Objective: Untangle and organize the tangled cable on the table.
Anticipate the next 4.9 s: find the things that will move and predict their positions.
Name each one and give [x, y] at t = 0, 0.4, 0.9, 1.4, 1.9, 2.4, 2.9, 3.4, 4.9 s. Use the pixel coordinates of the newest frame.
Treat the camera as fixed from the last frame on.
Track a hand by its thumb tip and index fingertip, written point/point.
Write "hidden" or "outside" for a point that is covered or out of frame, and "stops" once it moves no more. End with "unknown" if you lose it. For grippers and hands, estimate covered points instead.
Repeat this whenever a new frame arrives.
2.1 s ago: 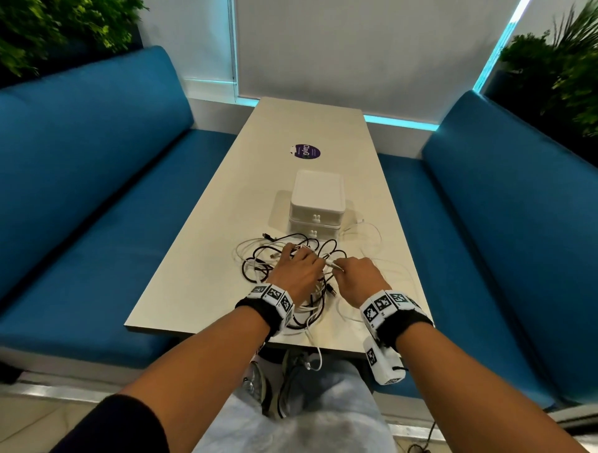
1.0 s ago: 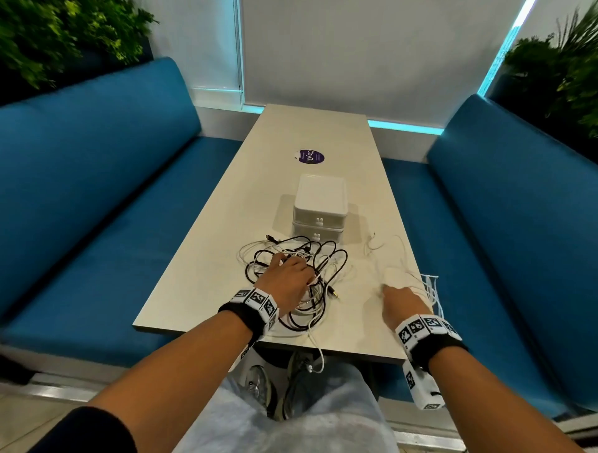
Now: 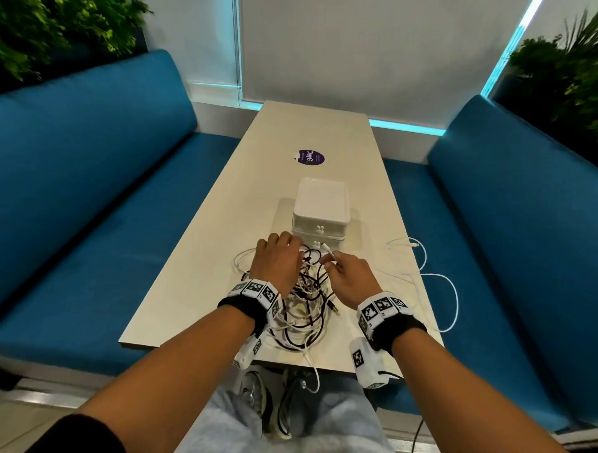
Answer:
tangled pile of black and white cables: [299, 299] [297, 299] [298, 297] [291, 287] [298, 284] [292, 288] [301, 291] [294, 289] [292, 288]
black charging cable: hidden [306, 254] [312, 245] [337, 249] [350, 277] [328, 272] [358, 296] [350, 278] [390, 286]
left hand: [301, 251]/[299, 244] [294, 265]/[289, 270] [306, 255]/[305, 258] [322, 271]/[318, 269] [316, 294]/[318, 291] [308, 301]/[317, 288] [301, 302]/[302, 301] [315, 294]/[325, 279] [316, 289]/[313, 287]
right hand: [329, 262]/[321, 263] [316, 270]/[317, 273] [318, 245]/[318, 251] [337, 248]/[339, 252] [360, 254]/[362, 263] [328, 276]/[332, 283] [384, 291]/[386, 288] [332, 290]/[332, 294] [338, 286]/[342, 292]

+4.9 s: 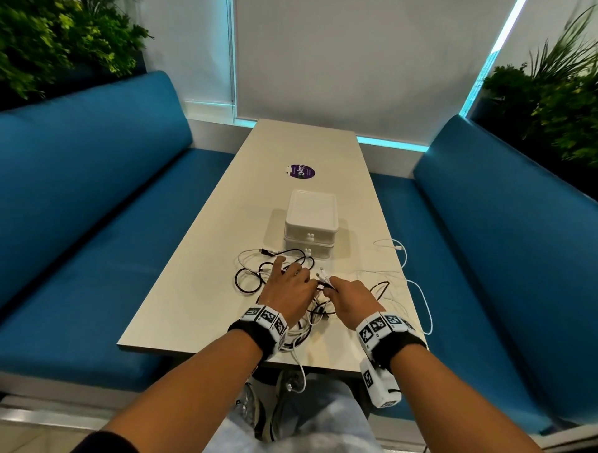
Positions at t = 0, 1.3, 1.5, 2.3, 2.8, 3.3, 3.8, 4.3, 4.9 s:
tangled pile of black and white cables: [284, 291] [282, 284] [279, 285] [280, 283] [285, 282] [286, 280] [294, 281] [298, 288] [293, 286]
black charging cable: [376, 288] [393, 286] [375, 288] [335, 280] [340, 274] [337, 278] [343, 277] [340, 282] [338, 291]
left hand: [307, 292]/[304, 290] [312, 290]/[310, 286] [307, 291]/[311, 282] [308, 288]/[310, 283] [312, 298]/[300, 278] [300, 307]/[304, 293] [313, 297]/[306, 278] [299, 326]/[283, 293] [255, 307]/[269, 307]
right hand: [327, 289]/[331, 294] [344, 279]/[345, 285] [321, 288]/[323, 293] [355, 277]/[354, 285] [360, 273]/[364, 280] [351, 281]/[355, 287] [358, 284]/[361, 288] [356, 287]/[360, 291] [352, 294]/[355, 296]

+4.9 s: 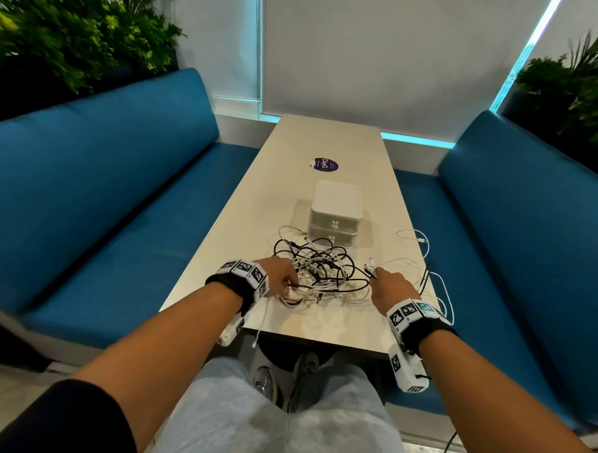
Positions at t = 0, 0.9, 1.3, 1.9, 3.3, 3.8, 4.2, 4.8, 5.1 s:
tangled pile of black and white cables: [318, 269] [316, 269] [305, 265] [304, 263] [301, 271] stops
white charging cable: [428, 274] [429, 272] [431, 271] [428, 255] [429, 268] [427, 262] [429, 262] [441, 274] [438, 274]
black charging cable: [361, 276] [363, 272] [364, 269] [368, 265] [365, 277] [370, 270] [376, 271] [378, 283] [367, 275]
left hand: [282, 286]/[294, 288] [268, 244]/[267, 241] [352, 270]/[346, 266] [336, 274]/[342, 268] [330, 281]/[328, 274] [322, 282]/[324, 274] [326, 283]/[332, 264] [338, 280]/[332, 282] [341, 280]/[338, 279]
right hand: [375, 279]/[378, 281] [371, 276]/[375, 280] [368, 270]/[375, 276] [385, 260]/[394, 270] [369, 282]/[368, 284] [387, 266]/[391, 268] [406, 270]/[408, 275] [410, 283]/[415, 289] [384, 268]/[391, 254]

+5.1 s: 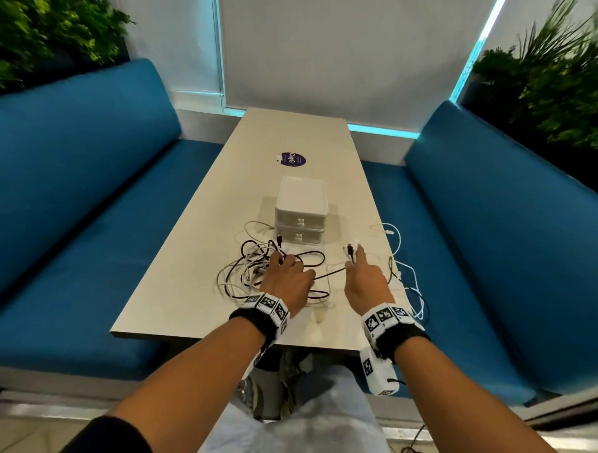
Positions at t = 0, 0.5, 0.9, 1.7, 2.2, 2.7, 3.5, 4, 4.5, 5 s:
tangled pile of black and white cables: [264, 271] [261, 269] [265, 270] [263, 269] [256, 271] [255, 268] [251, 268] [250, 266] stops
white charging cable: [403, 266] [399, 265] [399, 263] [399, 263] [395, 247] [408, 283] [396, 263] [436, 311] [411, 283] [408, 270]
black charging cable: [335, 272] [327, 268] [344, 269] [356, 259] [359, 285] [412, 273] [401, 282] [395, 287] hidden hidden
second black charging cable: hidden hidden hidden hidden [306, 263] [305, 262] [305, 263] [305, 261] [304, 260] [295, 246]
left hand: [308, 279]/[306, 279] [300, 285]/[300, 275] [310, 280]/[305, 281] [309, 279]/[302, 278] [284, 285]/[288, 276] [287, 288]/[291, 282] [299, 288]/[283, 291] [300, 296]/[294, 291] [285, 279]/[290, 265] [283, 269]/[278, 260]
right hand: [350, 265]/[357, 250] [332, 272]/[333, 276] [360, 270]/[362, 276] [321, 278]/[323, 282] [387, 270]/[379, 272] [364, 276]/[365, 280] [400, 275]/[399, 281] [391, 302]/[387, 300] [418, 299]/[416, 302] [410, 278]/[404, 287]

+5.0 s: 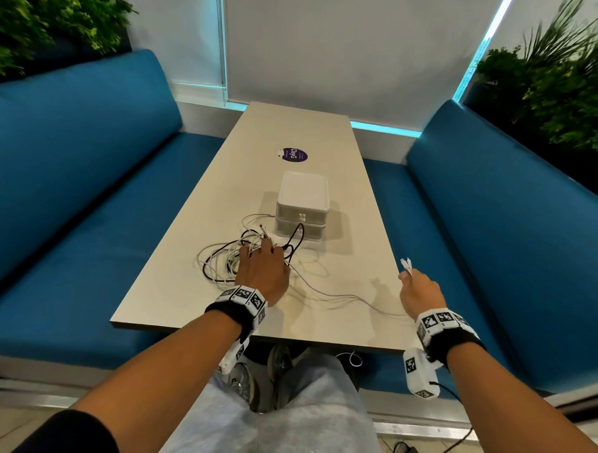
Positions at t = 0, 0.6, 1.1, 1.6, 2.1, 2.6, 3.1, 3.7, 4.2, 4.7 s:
white charging cable: [407, 267] [416, 323] [418, 324] [409, 295] [413, 270] [396, 266] [367, 370] [414, 299] [361, 366] [411, 305]
black charging cable: hidden [388, 281] [391, 283] [353, 275] [357, 277] [361, 279] [365, 281] hidden hidden hidden
second black charging cable: [295, 241] [329, 256] [319, 274] [323, 284] [321, 283] [322, 281] [324, 289] [335, 292] [339, 299] [317, 287]
left hand: [283, 263]/[278, 254] [310, 270]/[310, 271] [310, 281]/[314, 277] [300, 282]/[302, 281] [308, 293]/[308, 282] [308, 299]/[318, 284] [308, 295]/[313, 291] [326, 302]/[326, 299] [305, 288]/[307, 291] [312, 294]/[308, 294]
right hand: [409, 275]/[403, 284] [316, 276]/[316, 274] [318, 289]/[319, 287] [346, 279]/[351, 285] [417, 282]/[424, 294] [406, 269]/[408, 280] [366, 292]/[363, 304] [338, 282]/[337, 290] [375, 277]/[372, 283] [323, 291]/[326, 299]

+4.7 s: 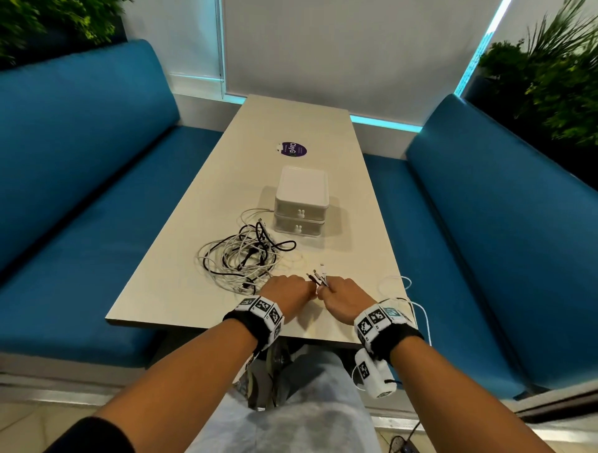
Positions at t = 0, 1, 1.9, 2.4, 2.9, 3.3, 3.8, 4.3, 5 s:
tangled pile of black and white cables: [244, 256] [244, 256] [244, 256] [244, 256] [244, 256] [244, 256] [249, 256] [244, 261] [251, 269]
white charging cable: [411, 303] [414, 312] [404, 299] [403, 297] [408, 298] [407, 294] [405, 290] [403, 293] [406, 294]
second black charging cable: [316, 284] [332, 263] [326, 265] [352, 269] [337, 278] [374, 282] [325, 277] [328, 268] [357, 265]
left hand: [311, 291]/[307, 291] [313, 283]/[314, 281] [311, 277]/[305, 281] [314, 279]/[310, 281] [309, 276]/[306, 279] [312, 276]/[311, 277] [291, 273]/[292, 276] [285, 278]/[292, 277] [301, 279]/[313, 265]
right hand: [322, 288]/[325, 297] [322, 275]/[322, 281] [342, 267]/[344, 262] [324, 279]/[324, 284] [367, 275]/[366, 279] [322, 281]/[319, 284] [358, 279]/[358, 284] [353, 271]/[356, 274] [320, 270]/[319, 277]

